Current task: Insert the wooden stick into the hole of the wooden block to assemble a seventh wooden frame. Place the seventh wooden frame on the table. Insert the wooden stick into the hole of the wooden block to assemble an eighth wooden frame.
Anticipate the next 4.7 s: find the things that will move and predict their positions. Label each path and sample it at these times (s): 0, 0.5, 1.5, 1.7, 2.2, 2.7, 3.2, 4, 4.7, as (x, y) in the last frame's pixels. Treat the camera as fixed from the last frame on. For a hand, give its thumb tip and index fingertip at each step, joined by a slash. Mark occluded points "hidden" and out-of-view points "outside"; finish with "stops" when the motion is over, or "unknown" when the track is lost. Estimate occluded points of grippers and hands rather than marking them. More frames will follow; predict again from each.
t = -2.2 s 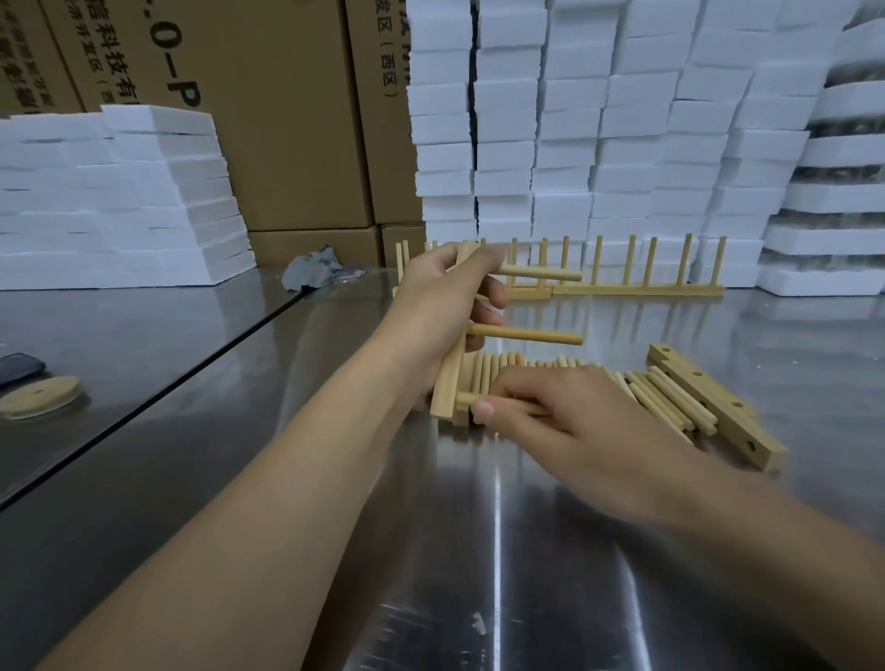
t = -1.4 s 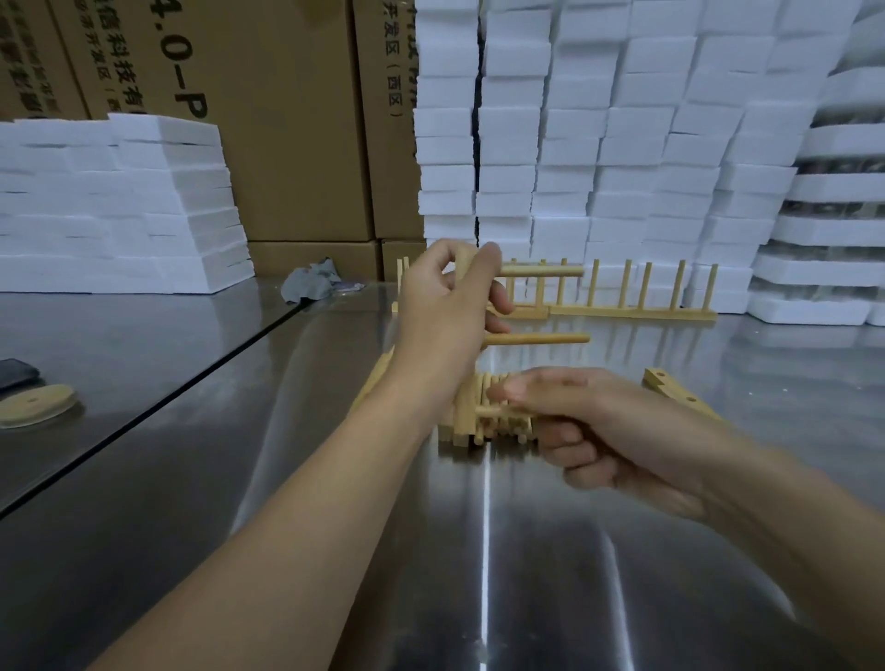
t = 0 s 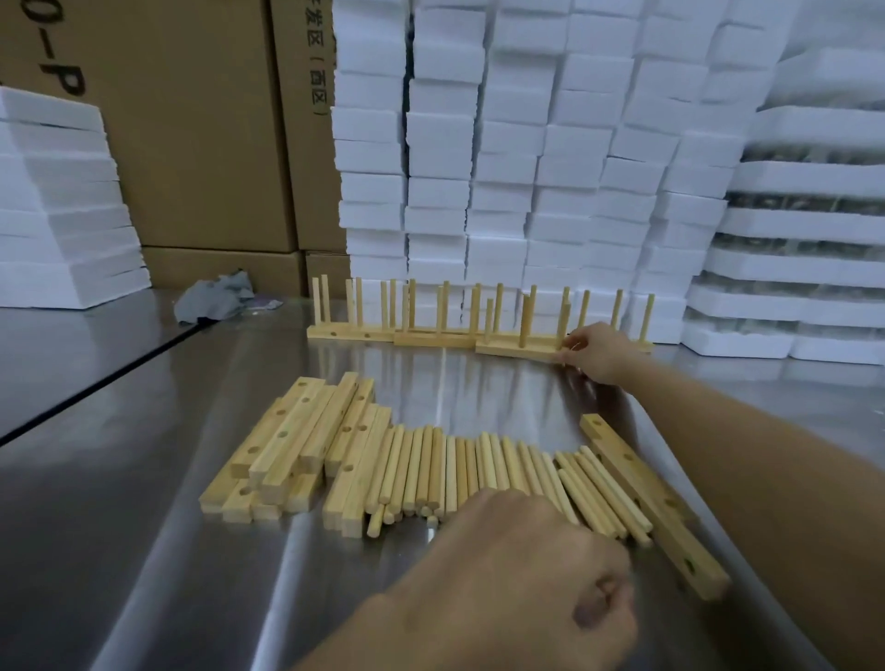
wooden block with three holes: (274, 425) (274, 425) (274, 425) (261, 415) (257, 418) (261, 416) (311, 295) (477, 358) (483, 357)
right hand: (553, 353)/(562, 349) (561, 348)/(572, 342) (557, 343)/(565, 342) (554, 348)/(566, 337) (554, 350)/(563, 338) (562, 343)/(567, 338) (554, 303)/(558, 308) (559, 389)/(571, 348) (563, 394)/(572, 352)

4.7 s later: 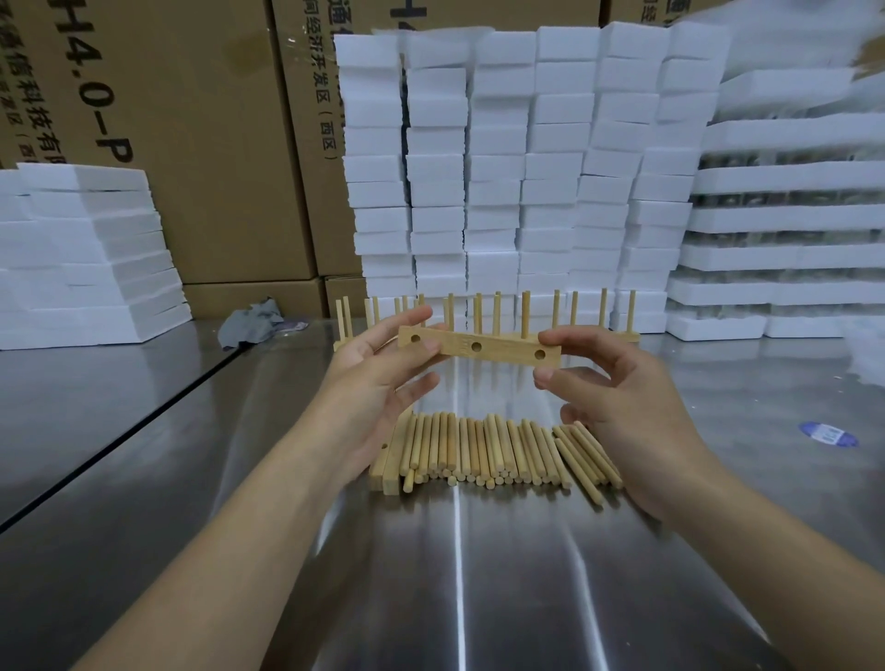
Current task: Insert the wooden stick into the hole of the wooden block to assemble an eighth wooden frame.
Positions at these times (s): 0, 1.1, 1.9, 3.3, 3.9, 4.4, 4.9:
wooden block with three holes: (478, 347) (410, 381) (412, 367) (490, 379) (486, 379) (496, 376) (507, 380)
round wooden stick: hidden (488, 403) (501, 356) (521, 374) (514, 379) (517, 375) (524, 386)
left hand: (436, 344)/(429, 312) (399, 329)/(430, 349) (454, 362)/(455, 356) (494, 358)/(513, 327) (488, 364)/(504, 330) (495, 363)/(517, 336) (509, 373)/(531, 347)
right hand: (540, 370)/(542, 339) (518, 387)/(505, 375) (543, 365)/(547, 347) (536, 366)/(522, 408) (528, 368)/(520, 419) (530, 369)/(521, 406) (520, 379)/(510, 426)

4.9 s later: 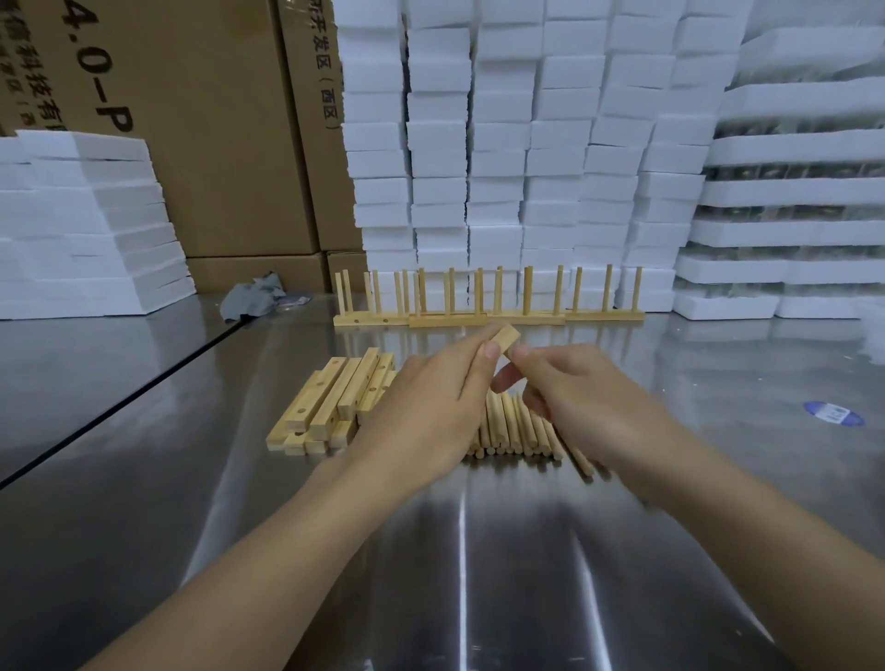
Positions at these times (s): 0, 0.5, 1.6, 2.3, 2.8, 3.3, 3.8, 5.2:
wooden block with three holes: (496, 347) (510, 359) (392, 392) (398, 377) (408, 375) (427, 381) (438, 387) (495, 346)
round wooden stick: (514, 354) (530, 370) (433, 291) (400, 288) (398, 283) (443, 284) (493, 306) (570, 363)
round wooden stick: hidden hidden hidden (488, 359) (479, 357) (484, 390) (475, 386) hidden
left hand: (498, 339)/(523, 314) (505, 346)/(527, 310) (389, 292)/(408, 322) (380, 303)/(407, 338) (385, 303)/(411, 329) (417, 300)/(442, 333) (446, 299)/(473, 327) (526, 329)/(518, 343)
right hand: (510, 347)/(499, 395) (524, 407)/(537, 408) (475, 430)/(478, 405) (535, 335)/(527, 321) (515, 360)/(515, 336) (484, 390)/(482, 403) (467, 383)/(438, 374) (485, 418)/(487, 418)

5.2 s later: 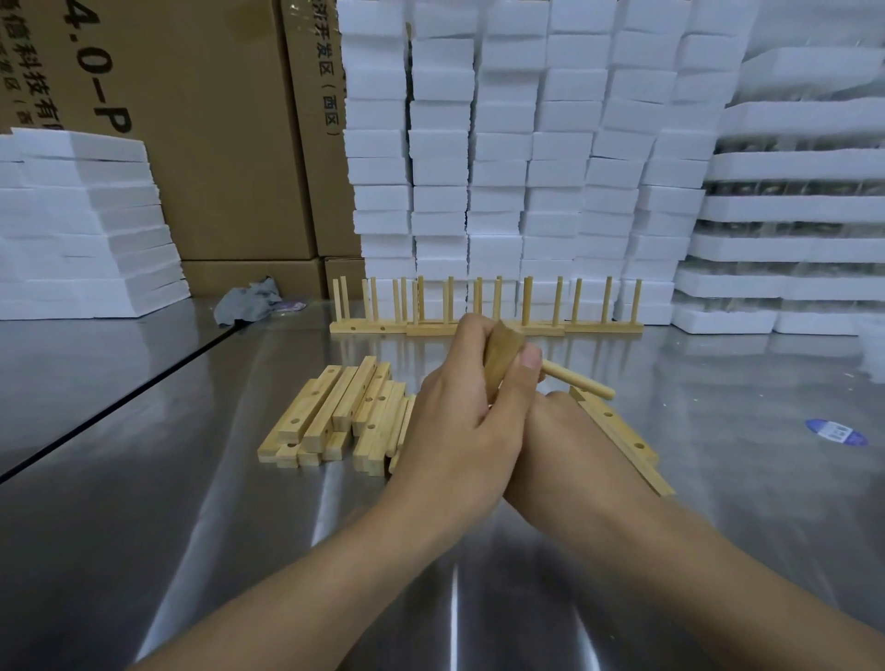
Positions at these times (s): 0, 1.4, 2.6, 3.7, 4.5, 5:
wooden block with three holes: (499, 360) (373, 397) (404, 391) (419, 407) (417, 405) (399, 402)
round wooden stick: (577, 379) (378, 293) (399, 296) (448, 305) (467, 306) (407, 296)
round wooden stick: hidden (403, 344) (417, 334) (465, 365) (472, 372) (429, 343)
round wooden stick: hidden (552, 404) (512, 352) (485, 450) (451, 457) (476, 391)
left hand: (531, 342)/(523, 356) (342, 310)/(365, 335) (389, 318)/(425, 326) (411, 312)/(433, 344) (410, 304)/(432, 319) (374, 311)/(395, 340)
right hand: (486, 432)/(488, 433) (554, 397)/(549, 394) (554, 354)/(554, 313) (462, 456)/(443, 450) (442, 446)/(454, 482) (488, 373)/(485, 382)

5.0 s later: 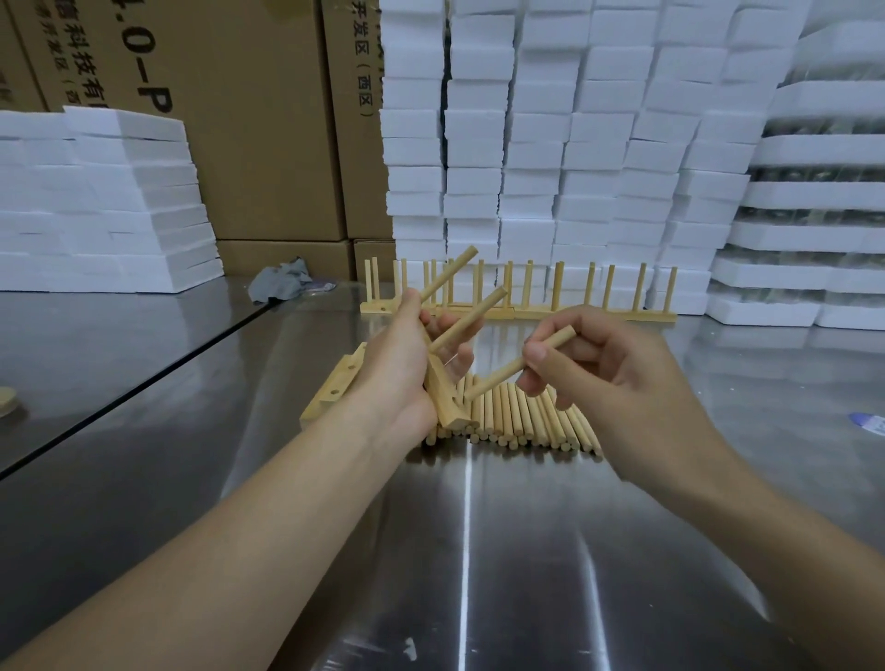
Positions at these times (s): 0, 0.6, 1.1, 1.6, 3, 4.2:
wooden block with three holes: (437, 376) (442, 379) (443, 379) (462, 350) (471, 387) (489, 383)
round wooden stick: (448, 273) (478, 271) (475, 275) (539, 290) hidden (548, 316)
round wooden stick: (467, 320) (488, 332) (486, 334) (530, 358) (525, 374) (543, 384)
round wooden stick: (520, 364) (505, 387) (488, 412) (474, 427) (503, 443) hidden
left hand: (414, 287)/(435, 316) (431, 274)/(451, 300) (422, 274)/(443, 292) (479, 267)/(489, 299) (465, 304)/(480, 325) (497, 289)/(504, 307)
right hand: (532, 347)/(530, 355) (509, 369)/(512, 382) (496, 403)/(507, 436) (484, 419)/(489, 445) (539, 471)/(539, 474) (516, 462)/(530, 471)

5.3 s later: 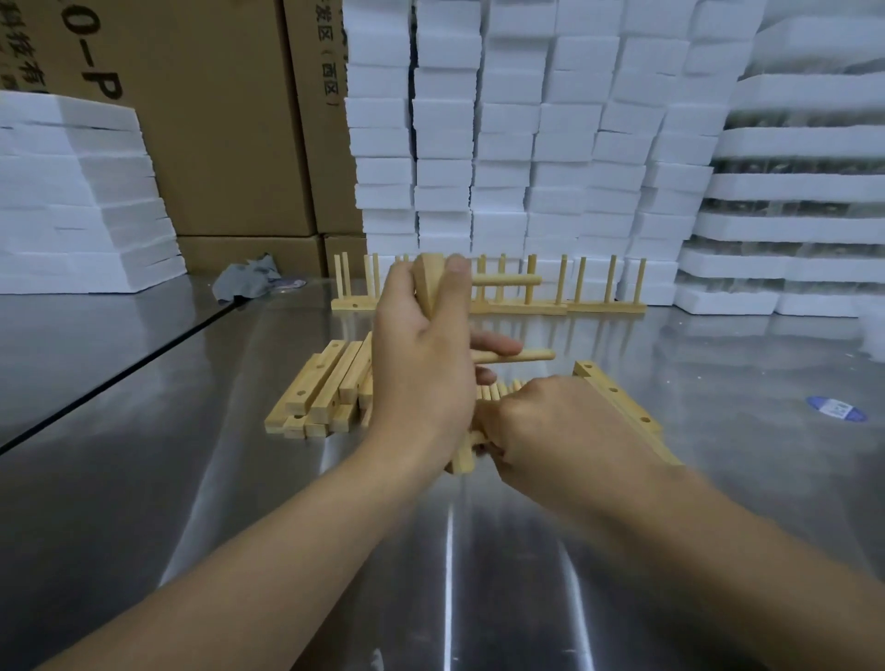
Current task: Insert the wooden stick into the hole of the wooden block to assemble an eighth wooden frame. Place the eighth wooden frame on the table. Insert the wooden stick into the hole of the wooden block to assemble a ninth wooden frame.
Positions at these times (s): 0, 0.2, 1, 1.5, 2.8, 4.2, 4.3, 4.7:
wooden block with three holes: (449, 360) (406, 354) (462, 335) hidden hidden (607, 288) stops
round wooden stick: (505, 279) (432, 252) (441, 242) hidden hidden (577, 259) stops
round wooden stick: (513, 356) (452, 317) (492, 284) hidden hidden (609, 256) stops
round wooden stick: (480, 437) (463, 380) (544, 315) hidden hidden (642, 256) stops
wooden block with three holes: (285, 400) (285, 400) (285, 400) (285, 400) (285, 400) (285, 400) (285, 400) (268, 361)
left hand: (459, 246)/(463, 282) (382, 240)/(400, 268) (411, 266)/(450, 290) unknown
right hand: (516, 455)/(509, 455) (480, 403)/(469, 351) (527, 325)/(522, 344) unknown

